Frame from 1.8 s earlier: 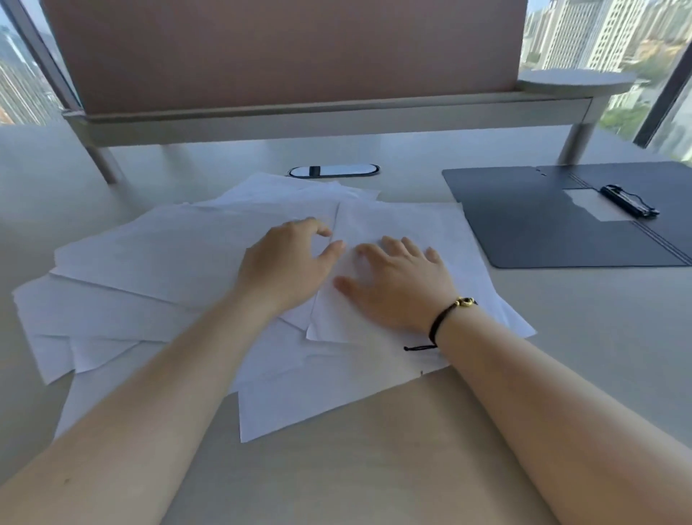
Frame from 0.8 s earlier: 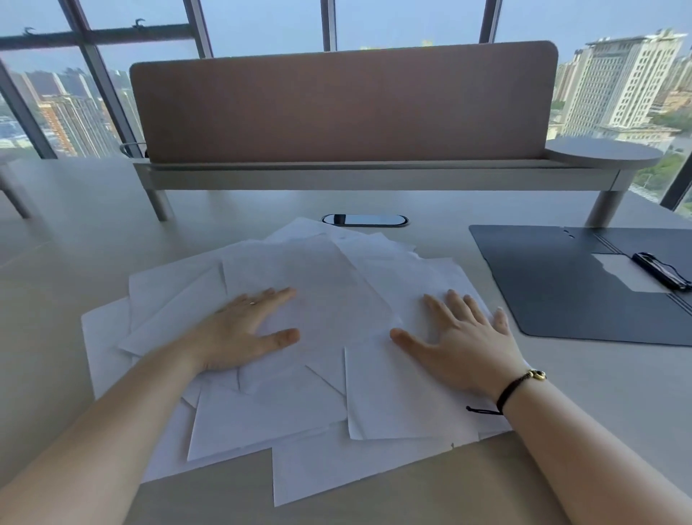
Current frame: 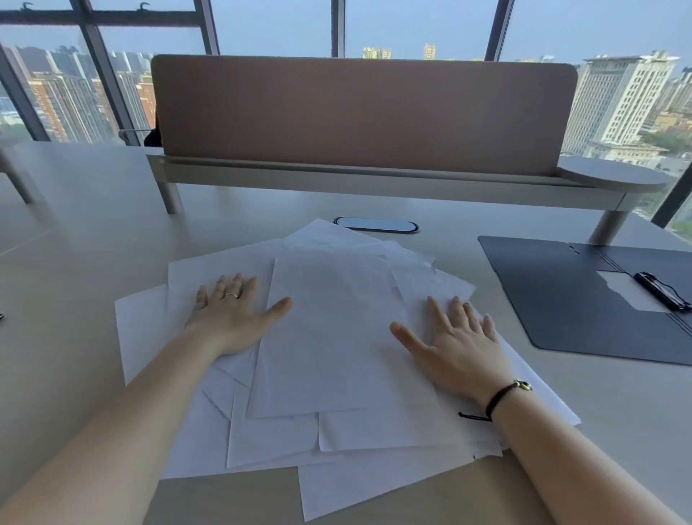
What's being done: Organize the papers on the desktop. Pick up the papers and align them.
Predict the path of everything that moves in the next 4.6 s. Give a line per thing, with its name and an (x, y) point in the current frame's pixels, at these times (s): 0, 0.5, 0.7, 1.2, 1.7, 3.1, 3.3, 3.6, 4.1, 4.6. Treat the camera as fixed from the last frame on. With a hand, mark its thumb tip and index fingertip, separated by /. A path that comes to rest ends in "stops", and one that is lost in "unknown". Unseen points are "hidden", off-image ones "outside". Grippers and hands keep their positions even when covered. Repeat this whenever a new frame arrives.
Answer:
white paper sheets: (324, 352) (328, 351) (332, 351) (340, 355) (351, 350) (349, 346) (344, 341) (342, 345) (355, 321) (350, 358)
left hand: (285, 300)/(251, 275) (249, 281)/(217, 263) (262, 297)/(226, 275) (245, 300)/(211, 280) (317, 296)/(272, 272) (289, 296)/(283, 279) (292, 284)/(272, 243) (273, 306)/(281, 304) (281, 309)/(291, 282) (280, 295)/(286, 280)
right hand: (397, 324)/(431, 292) (412, 323)/(445, 296) (406, 329)/(444, 297) (401, 328)/(443, 294) (398, 318)/(441, 289) (406, 332)/(435, 292) (406, 330)/(432, 290) (403, 324)/(424, 295) (432, 293)/(439, 294) (450, 318)/(443, 296)

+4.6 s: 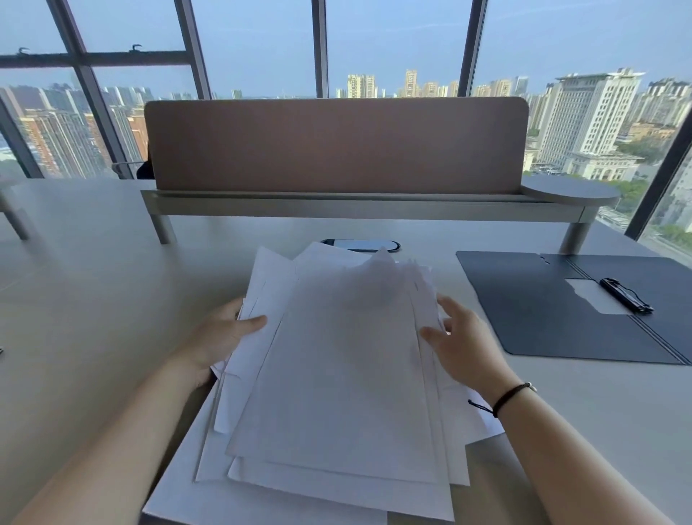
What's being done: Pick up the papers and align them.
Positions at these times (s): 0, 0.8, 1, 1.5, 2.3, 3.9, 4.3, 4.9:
white paper sheets: (335, 373) (351, 367) (355, 367) (345, 348) (341, 371) (348, 366) (350, 351) (349, 347)
left hand: (268, 317)/(274, 303) (270, 298)/(286, 300) (297, 315)/(309, 321) (279, 321)/(286, 303) (252, 302)/(263, 301) (260, 296)/(271, 300) unknown
right hand: (426, 331)/(419, 310) (432, 308)/(424, 298) (425, 307)/(420, 299) (420, 304)/(438, 293) (416, 305)/(404, 312) (425, 319)/(406, 318) (420, 313)/(410, 304) (406, 306)/(403, 313)

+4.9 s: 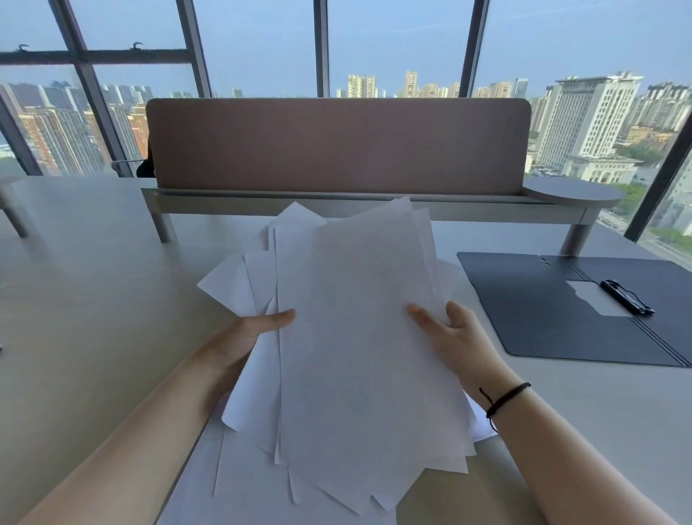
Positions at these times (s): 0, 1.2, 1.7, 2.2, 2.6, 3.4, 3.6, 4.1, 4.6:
white paper sheets: (351, 346) (354, 208) (360, 216) (359, 233) (364, 257) (311, 253) (298, 280) (323, 317) (342, 350)
left hand: (298, 307)/(310, 304) (291, 180)/(282, 149) (315, 210)/(305, 168) (316, 209)/(312, 185) (315, 194)/(309, 169) (267, 255)/(278, 256) (277, 293)/(290, 312) (270, 297)/(286, 303) (292, 310)/(296, 311)
right hand: (409, 306)/(406, 313) (424, 213)/(436, 201) (422, 182)/(445, 152) (555, 154)/(504, 187) (456, 228)/(455, 230) (435, 267)/(422, 298) (445, 275)/(438, 300) (424, 315)/(457, 329) (429, 343)/(418, 327)

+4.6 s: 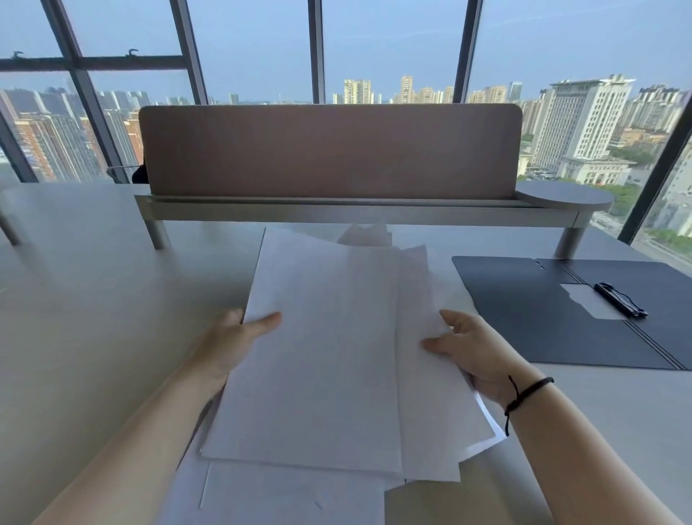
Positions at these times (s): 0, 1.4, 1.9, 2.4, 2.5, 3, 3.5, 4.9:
white paper sheets: (335, 357) (326, 353) (311, 305) (334, 300) (332, 259) (348, 276) (304, 255) (332, 320)
left hand: (285, 317)/(289, 318) (275, 323)/(276, 285) (245, 295)/(253, 285) (275, 283)/(282, 263) (268, 255)/(271, 231) (298, 223)/(296, 201) (267, 260)/(278, 259) (288, 316)/(290, 306)
right hand: (424, 349)/(412, 333) (413, 339)/(421, 328) (440, 328)/(419, 313) (420, 253)/(404, 239) (410, 219)/(404, 208) (395, 197)/(417, 188) (403, 269)/(397, 282) (404, 301)/(385, 319)

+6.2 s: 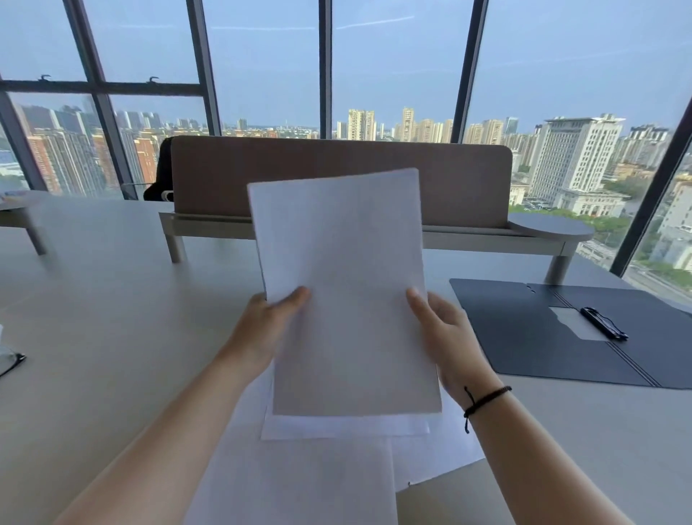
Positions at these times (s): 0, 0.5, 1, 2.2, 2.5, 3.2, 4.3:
white paper sheets: (346, 294) (272, 300) (316, 317) (351, 234) (358, 280) (362, 278) (274, 291)
left hand: (308, 291)/(314, 292) (271, 316)/(273, 309) (281, 309)/(290, 307) (290, 213)/(299, 199) (300, 257)/(313, 245) (314, 306)/(326, 305) (268, 310)/(269, 317)
right hand: (408, 290)/(395, 306) (380, 331)/(383, 343) (387, 343)/(380, 342) (409, 248)/(414, 225) (417, 259)/(415, 236) (402, 285)/(394, 290) (358, 421)/(387, 375)

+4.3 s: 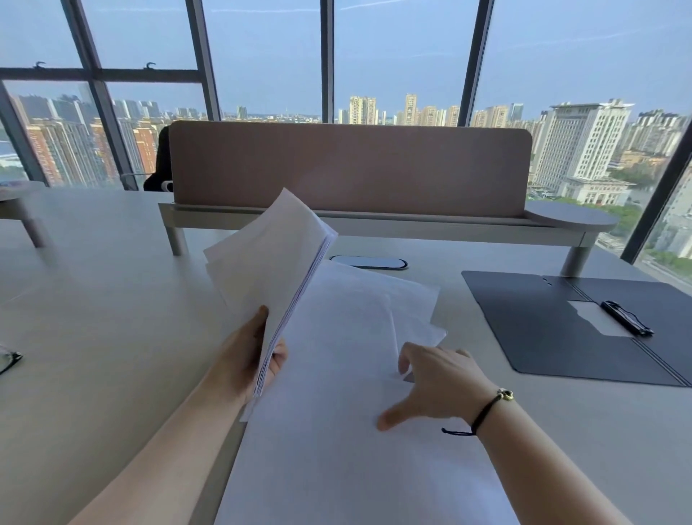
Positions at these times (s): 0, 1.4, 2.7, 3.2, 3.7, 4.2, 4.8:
white paper sheets: (281, 287) (291, 293) (306, 295) (251, 284) (300, 299) (309, 291) (350, 323)
left hand: (275, 307)/(276, 314) (276, 304)/(279, 314) (279, 307)/(298, 310) (251, 304)/(251, 311) (275, 300)/(292, 305) (281, 304)/(297, 308) (311, 325)/(309, 344)
right hand: (373, 425)/(402, 374) (373, 320)/(393, 332) (369, 342)/(384, 328) (386, 307)/(389, 310) (383, 319)/(398, 325) (401, 310)/(407, 318) (407, 348)/(396, 345)

